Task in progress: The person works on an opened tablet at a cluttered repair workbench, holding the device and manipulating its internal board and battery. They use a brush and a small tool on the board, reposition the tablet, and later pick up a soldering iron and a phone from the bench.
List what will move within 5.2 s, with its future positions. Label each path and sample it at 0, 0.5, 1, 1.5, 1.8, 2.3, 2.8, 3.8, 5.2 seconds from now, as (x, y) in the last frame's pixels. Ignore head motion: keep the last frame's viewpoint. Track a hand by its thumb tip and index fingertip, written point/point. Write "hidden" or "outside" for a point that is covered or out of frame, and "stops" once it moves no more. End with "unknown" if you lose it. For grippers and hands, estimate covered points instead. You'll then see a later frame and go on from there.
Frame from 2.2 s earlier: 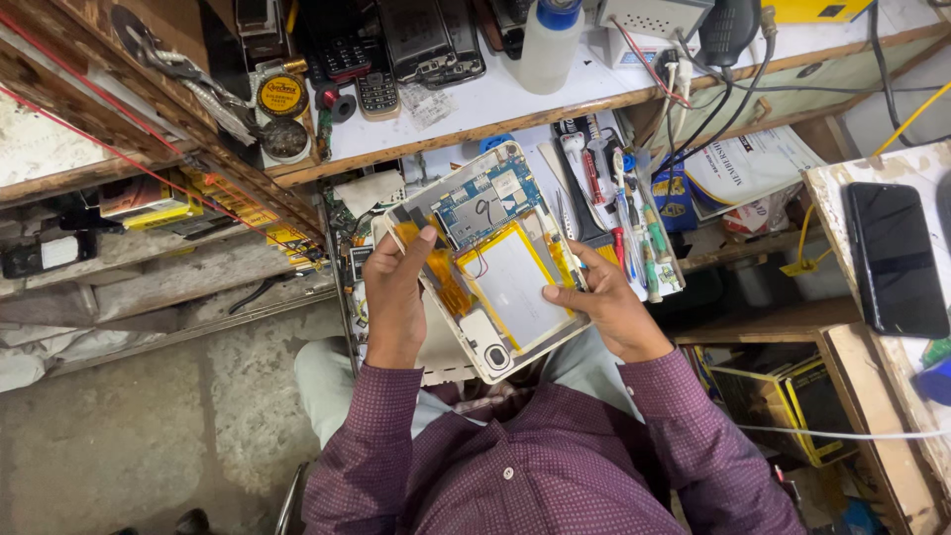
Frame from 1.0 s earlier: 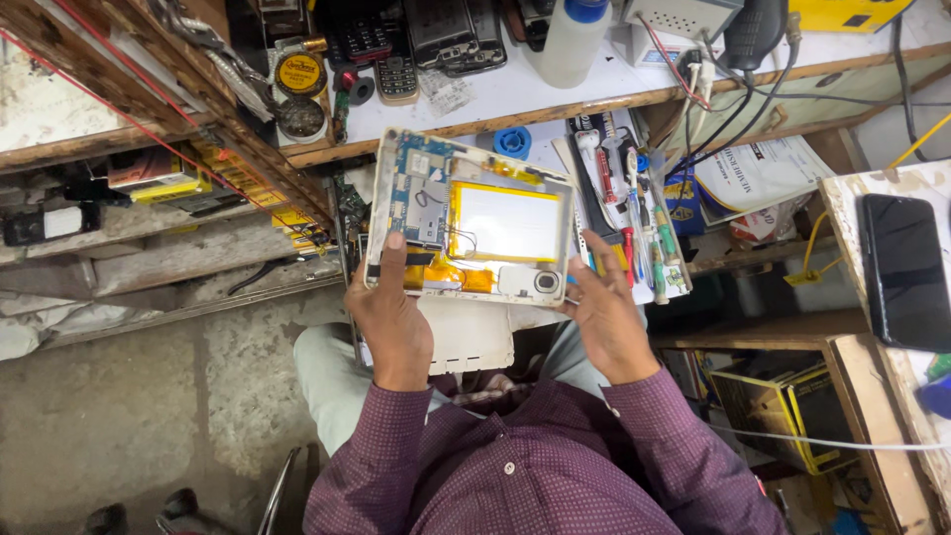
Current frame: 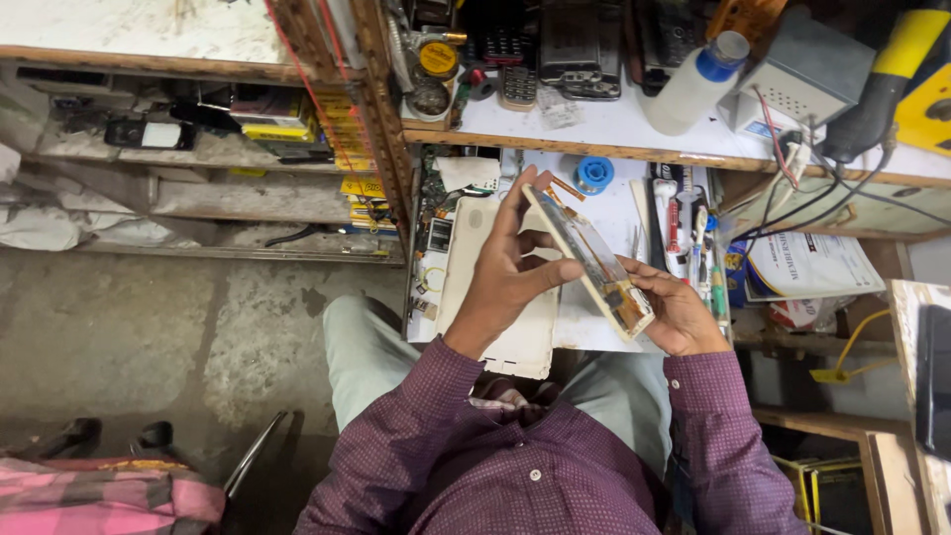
opened white tablet with exposed board and battery: (588, 262) (594, 277) (598, 282) (612, 288) (647, 286) (658, 284) (660, 290) (562, 293) (537, 314)
left hand: (579, 272)/(528, 168) (582, 280)/(555, 184) (575, 271)/(560, 189) (596, 277)/(577, 193) (608, 255)/(598, 189) (631, 248)/(621, 189) (625, 240)/(627, 200) (460, 270)/(477, 236) (446, 266)/(486, 265)
right hand: (637, 279)/(613, 261) (638, 277)/(614, 259) (640, 279)/(617, 260) (640, 277)/(617, 257) (642, 277)/(617, 267) (668, 269)/(619, 265) (649, 279)/(620, 279) (643, 284)/(644, 248) (603, 376)/(590, 360)

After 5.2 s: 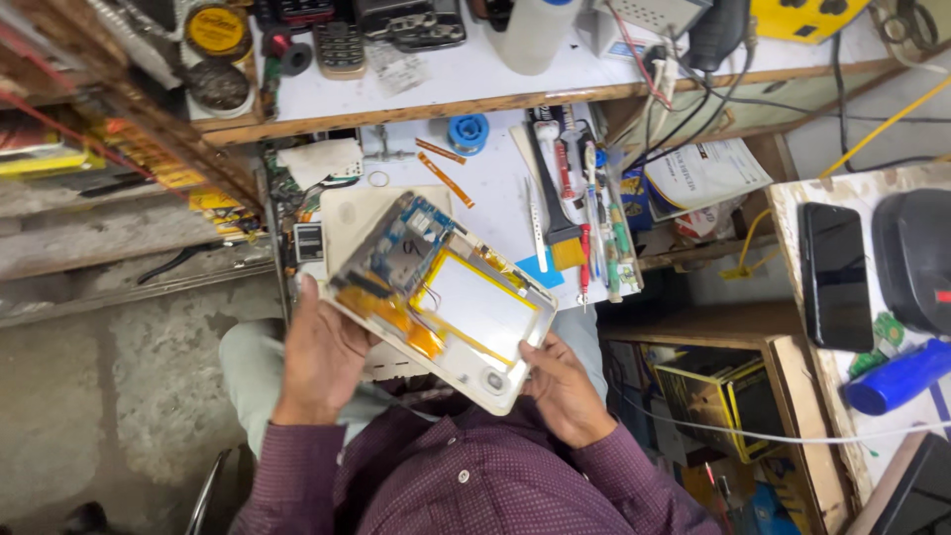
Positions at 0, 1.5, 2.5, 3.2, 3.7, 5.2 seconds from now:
opened white tablet with exposed board and battery: (441, 302) (419, 299) (423, 300) (427, 300) (427, 300) (431, 344)
white and blue toothbrush: (599, 227) (610, 174) (667, 73) (722, 17) (710, 34) (555, 256)
left hand: (319, 281)/(370, 265) (387, 285)/(352, 240) (391, 284)/(347, 242) (394, 283)/(354, 239) (393, 283)/(350, 238) (400, 321)/(355, 259)
right hand: (525, 345)/(511, 329) (582, 198)/(598, 190) (637, 90)/(639, 43) outside outside (515, 258)/(507, 237)

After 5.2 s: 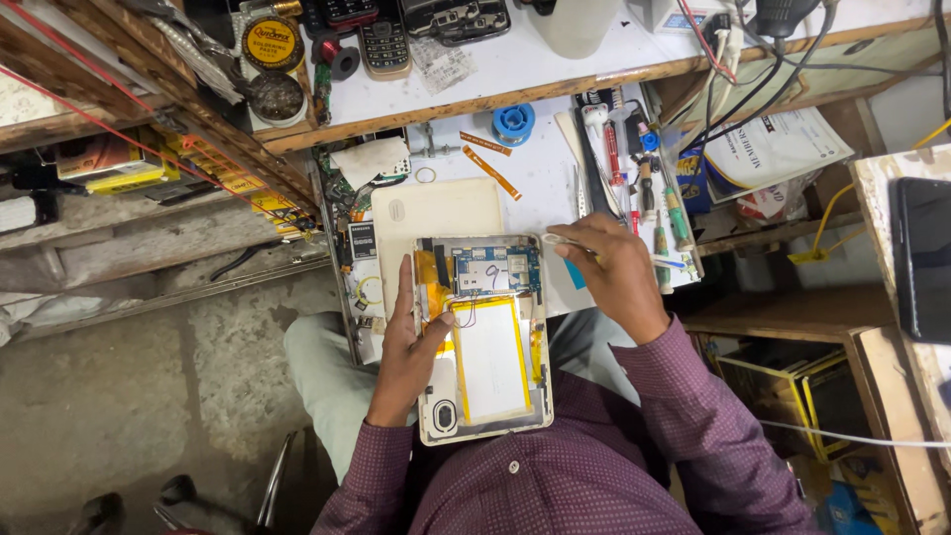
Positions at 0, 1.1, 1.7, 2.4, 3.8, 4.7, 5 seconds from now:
white and blue toothbrush: (612, 253) (615, 248) (584, 254) (591, 256) (565, 238) (601, 256) (594, 257)
right hand: (565, 251)/(556, 229) (571, 245)/(559, 227) (536, 260)/(526, 244) (551, 260)/(544, 245) (520, 251)/(508, 236) (572, 263)/(557, 247) (566, 264)/(553, 247)

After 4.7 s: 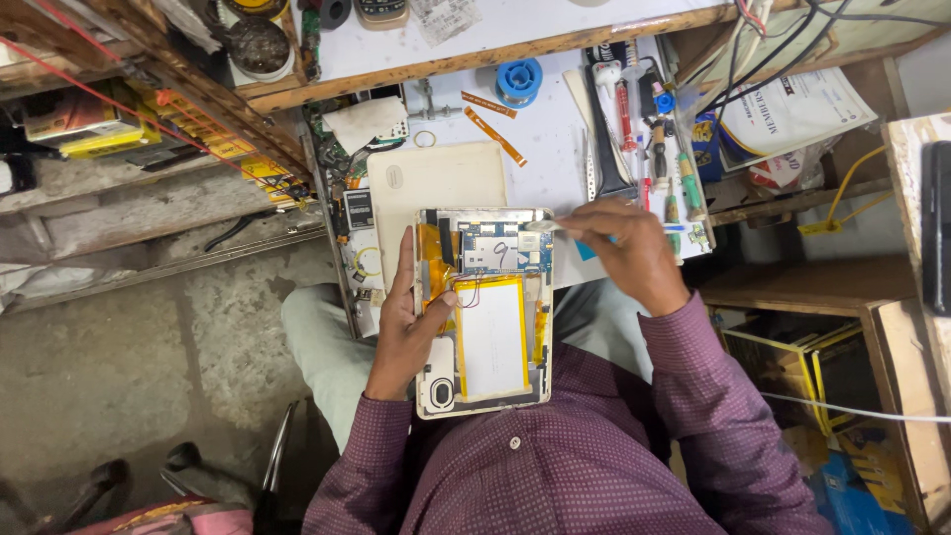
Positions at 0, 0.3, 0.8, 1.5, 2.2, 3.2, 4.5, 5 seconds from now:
white and blue toothbrush: (609, 226) (601, 227) (610, 218) (609, 216) (589, 253) (596, 253) (590, 245) (584, 245)
left hand: (450, 296)/(408, 229) (451, 297)/(410, 230) (450, 297)/(411, 229) (449, 298)/(409, 231) (444, 296)/(400, 229) (452, 292)/(448, 261) (447, 289)/(443, 260) (444, 287)/(426, 245)
right hand: (579, 233)/(563, 216) (572, 234)/(560, 217) (575, 233)/(560, 217) (600, 209)/(590, 193) (555, 241)/(552, 230) (560, 242)/(561, 223) (554, 234)/(552, 217) (550, 230)/(547, 215)

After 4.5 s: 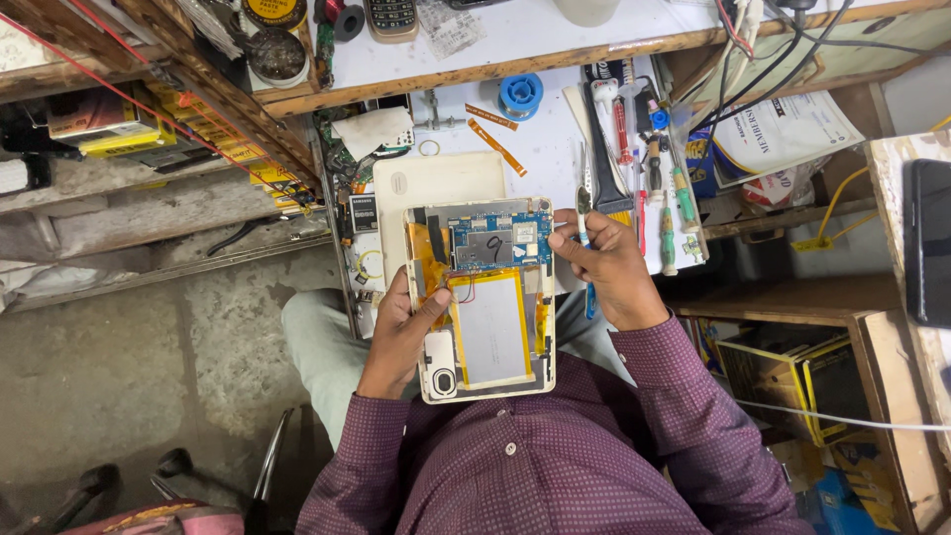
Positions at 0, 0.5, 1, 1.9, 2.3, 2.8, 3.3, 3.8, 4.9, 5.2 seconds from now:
white and blue toothbrush: (587, 253) (582, 253) (577, 254) (571, 263) (566, 265) (566, 264) (573, 262) (563, 262) (574, 263) (575, 266)
left hand: (447, 293)/(444, 265) (444, 292)/(427, 250) (443, 290)/(413, 238) stops
right hand: (552, 241)/(551, 226) (549, 238)/(546, 223) (543, 237)/(541, 230) (540, 257)/(537, 230) (526, 261)/(537, 216) (530, 250)/(535, 217) (528, 259)/(520, 242) (524, 253)/(530, 242) (536, 254)/(524, 244) (539, 256)/(528, 249)

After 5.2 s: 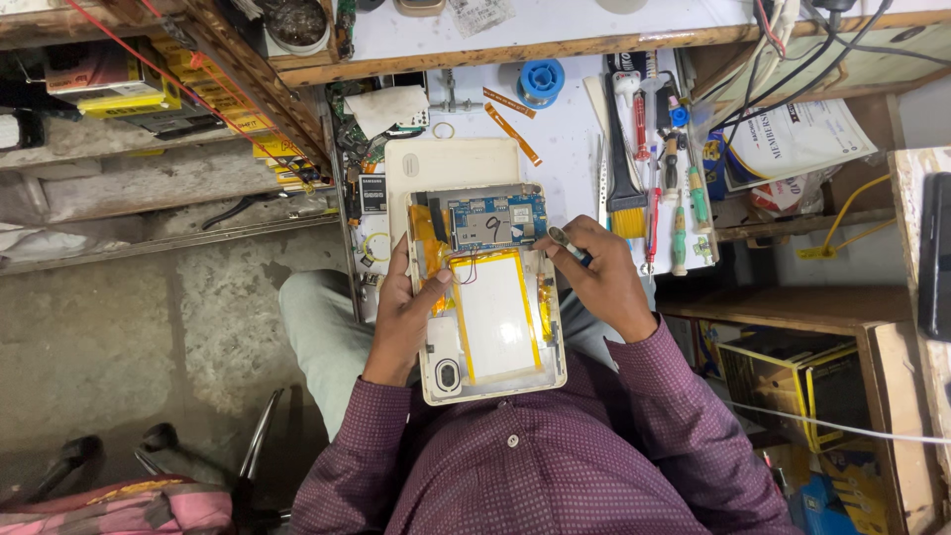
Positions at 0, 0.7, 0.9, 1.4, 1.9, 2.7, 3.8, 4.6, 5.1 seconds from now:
opened white tablet with exposed board and battery: (486, 293) (483, 286) (483, 286) (486, 291) (489, 294) (494, 297) (485, 301) (458, 256) (464, 242)
white and blue toothbrush: (585, 260) (581, 269) (582, 268) (586, 278) (586, 284) (590, 290) (588, 283) (573, 294) (553, 315)
left hand: (449, 274)/(425, 226) (446, 283)/(450, 264) (446, 284)/(450, 264) (445, 292)/(452, 276) (448, 293)/(454, 278) (457, 307)/(463, 296) (457, 312)/(461, 302) (422, 244)/(408, 213) (431, 218)/(407, 185)
right hand: (550, 249)/(538, 241) (545, 265)/(546, 256) (545, 267)/(546, 261) (547, 281)/(553, 271) (551, 287)/(548, 274) (551, 296)/(557, 278) (550, 294)/(560, 279) (542, 287)/(551, 268) (520, 319)/(533, 288)

